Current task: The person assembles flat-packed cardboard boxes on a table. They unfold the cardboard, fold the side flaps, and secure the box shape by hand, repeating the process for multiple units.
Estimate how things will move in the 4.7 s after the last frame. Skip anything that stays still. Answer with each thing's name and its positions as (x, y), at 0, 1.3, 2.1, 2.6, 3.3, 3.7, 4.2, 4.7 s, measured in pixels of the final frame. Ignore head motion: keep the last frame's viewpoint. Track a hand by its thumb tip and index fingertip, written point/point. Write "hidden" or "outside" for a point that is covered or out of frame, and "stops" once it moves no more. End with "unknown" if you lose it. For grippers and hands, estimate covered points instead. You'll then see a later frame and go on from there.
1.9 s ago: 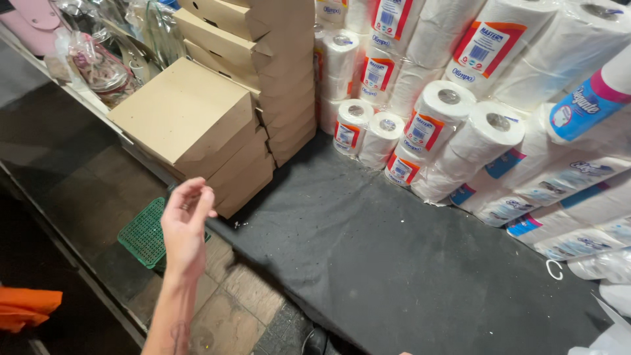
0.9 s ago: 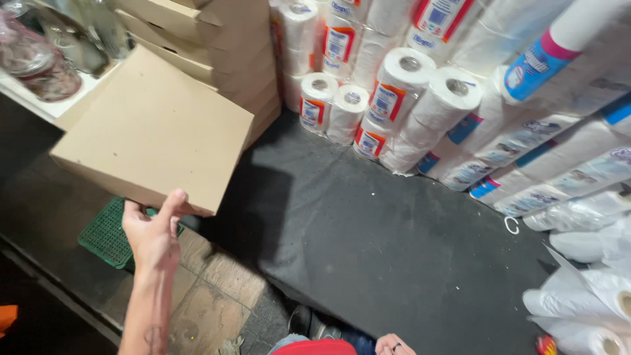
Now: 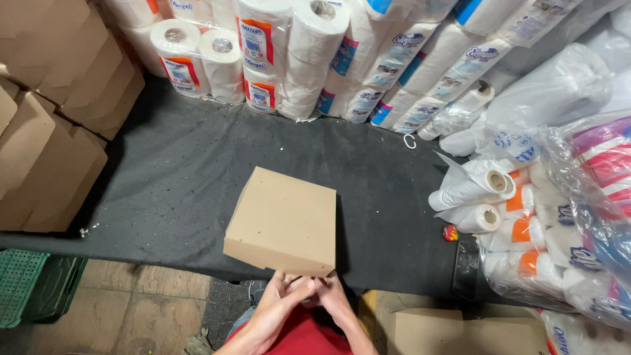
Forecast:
brown cardboard clamshell box: (283, 221) (311, 206) (344, 220) (325, 206) (345, 208) (343, 211) (331, 215) (339, 193)
left hand: (303, 277)/(297, 262) (293, 259)/(281, 236) (299, 259)/(284, 226) (301, 253)/(296, 242) (264, 263)/(260, 233) (272, 263)/(263, 233) (240, 225)/(262, 210) (310, 248)/(306, 234)
right hand: (308, 278)/(309, 267) (313, 266)/(317, 261) (315, 260)/(319, 263) (332, 256)/(333, 255) (292, 252)/(294, 244) (273, 232)/(280, 237) (299, 268)/(289, 265) (363, 256)/(358, 253)

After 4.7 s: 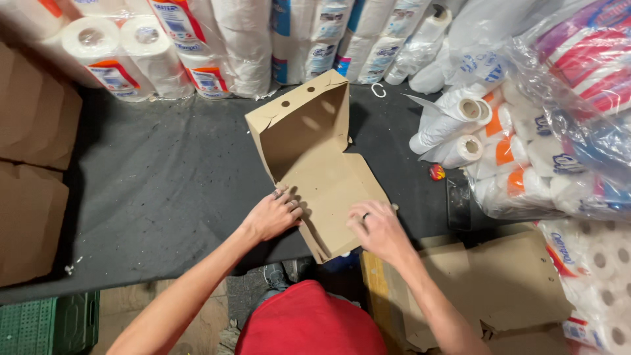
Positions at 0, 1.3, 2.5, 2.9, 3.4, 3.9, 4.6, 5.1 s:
brown cardboard clamshell box: (315, 166) (303, 176) (300, 181) (296, 154) (285, 143) (284, 136) (285, 138) (317, 207)
left hand: (303, 226)/(296, 214) (265, 209)/(267, 199) (212, 227)/(209, 226) (295, 279)/(286, 256) (325, 259)/(315, 230) (246, 242)/(255, 233) (249, 247)/(260, 239) (404, 288)/(401, 291)
right hand: (356, 221)/(350, 219) (295, 217)/(301, 214) (358, 220)/(357, 230) (363, 161)/(372, 172) (324, 194)/(328, 170) (318, 230)/(320, 227) (341, 253)/(341, 244) (330, 294)/(325, 282)

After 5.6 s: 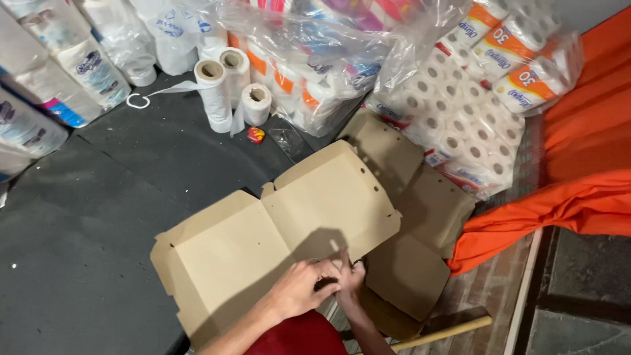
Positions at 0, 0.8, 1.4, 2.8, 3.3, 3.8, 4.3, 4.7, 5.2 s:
brown cardboard clamshell box: (278, 232) (357, 183) (343, 184) (343, 190) (294, 254) stops
brown cardboard clamshell box: outside outside outside outside outside outside outside outside (115, 323)
left hand: (339, 288)/(341, 278) (265, 279)/(265, 272) (226, 301)/(224, 294) (223, 308)/(225, 297) outside unknown
right hand: (345, 248)/(346, 265) (374, 226)/(391, 213) (328, 233)/(336, 214) (319, 253)/(313, 238) (294, 243)/(296, 242) (239, 303)/(243, 307) (234, 308)/(236, 312) outside (200, 353)/(187, 280)

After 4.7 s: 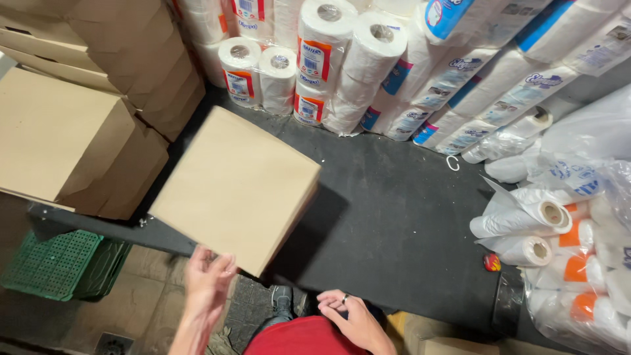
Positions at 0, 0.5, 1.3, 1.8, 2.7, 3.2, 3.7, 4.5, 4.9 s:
brown cardboard clamshell box: (237, 189) (327, 240) (327, 243) (350, 242) (346, 227) (343, 232) (345, 233) (390, 230) (380, 226)
left hand: (224, 254)/(212, 255) (319, 288)/(305, 290) (318, 275)/(317, 284) (303, 261)/(304, 253) (316, 268)/(316, 230) (333, 287)/(321, 263) (339, 280)/(331, 267) (313, 275)/(309, 265) (299, 281)/(301, 255)
right hand: (325, 309)/(319, 307) (330, 316)/(368, 273) (329, 302)/(371, 266) (374, 288)/(375, 283) (407, 269)/(410, 250) (345, 282)/(346, 281) (351, 277)/(353, 278) (406, 279)/(402, 284) (316, 266)/(320, 261)

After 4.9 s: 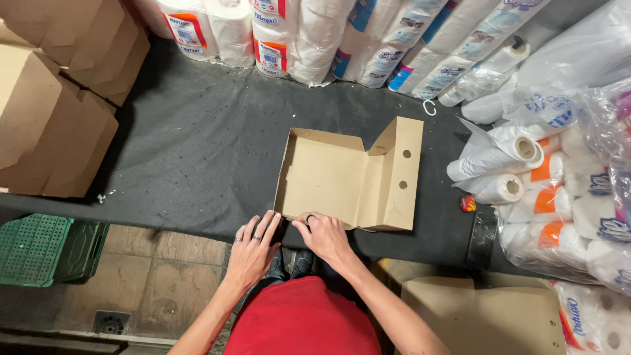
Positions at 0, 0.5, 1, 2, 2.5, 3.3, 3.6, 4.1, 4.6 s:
brown cardboard clamshell box: (357, 179) (365, 182) (361, 187) (352, 157) (350, 167) (333, 176) (335, 175) (338, 178) (332, 142)
left hand: (279, 242)/(278, 216) (295, 241)/(285, 213) (263, 194)/(282, 190) (356, 225)/(349, 219) (356, 231)/(352, 229) (291, 201)/(285, 199) (289, 202)/(286, 201) (235, 200)/(233, 195) (295, 253)/(309, 238)
right hand: (294, 225)/(299, 220) (296, 216)/(299, 218) (331, 245)/(323, 250) (372, 247)/(373, 245) (399, 273)/(401, 256) (307, 208)/(311, 207) (312, 211)/(313, 211) (380, 229)/(372, 235) (390, 154)/(397, 176)

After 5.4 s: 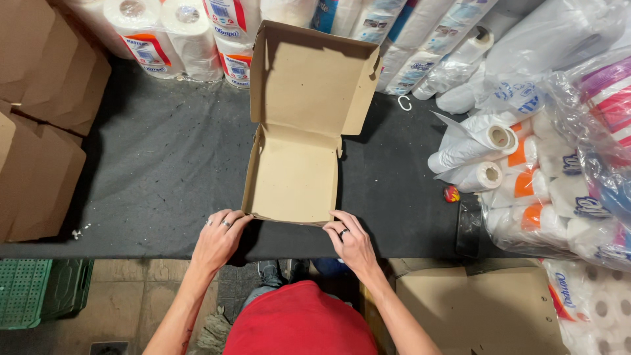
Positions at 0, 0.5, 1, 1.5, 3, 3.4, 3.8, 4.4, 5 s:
brown cardboard clamshell box: (306, 126) (302, 126) (304, 128) (301, 137) (485, 317) (486, 317) (485, 316) (481, 302) hidden
left hand: (243, 223)/(249, 217) (251, 218)/(255, 216) (246, 225)/(248, 223) (286, 249)/(291, 247) (390, 311)/(398, 303) (348, 295)/(353, 286) (336, 292)/(342, 280) (26, 226)/(16, 238) outside
right hand: (326, 229)/(327, 228) (322, 225)/(324, 223) (327, 230)/(326, 228) (358, 251)/(364, 252) (496, 354)/outside outside outside (366, 281)/(381, 276) (331, 290)/(331, 271)

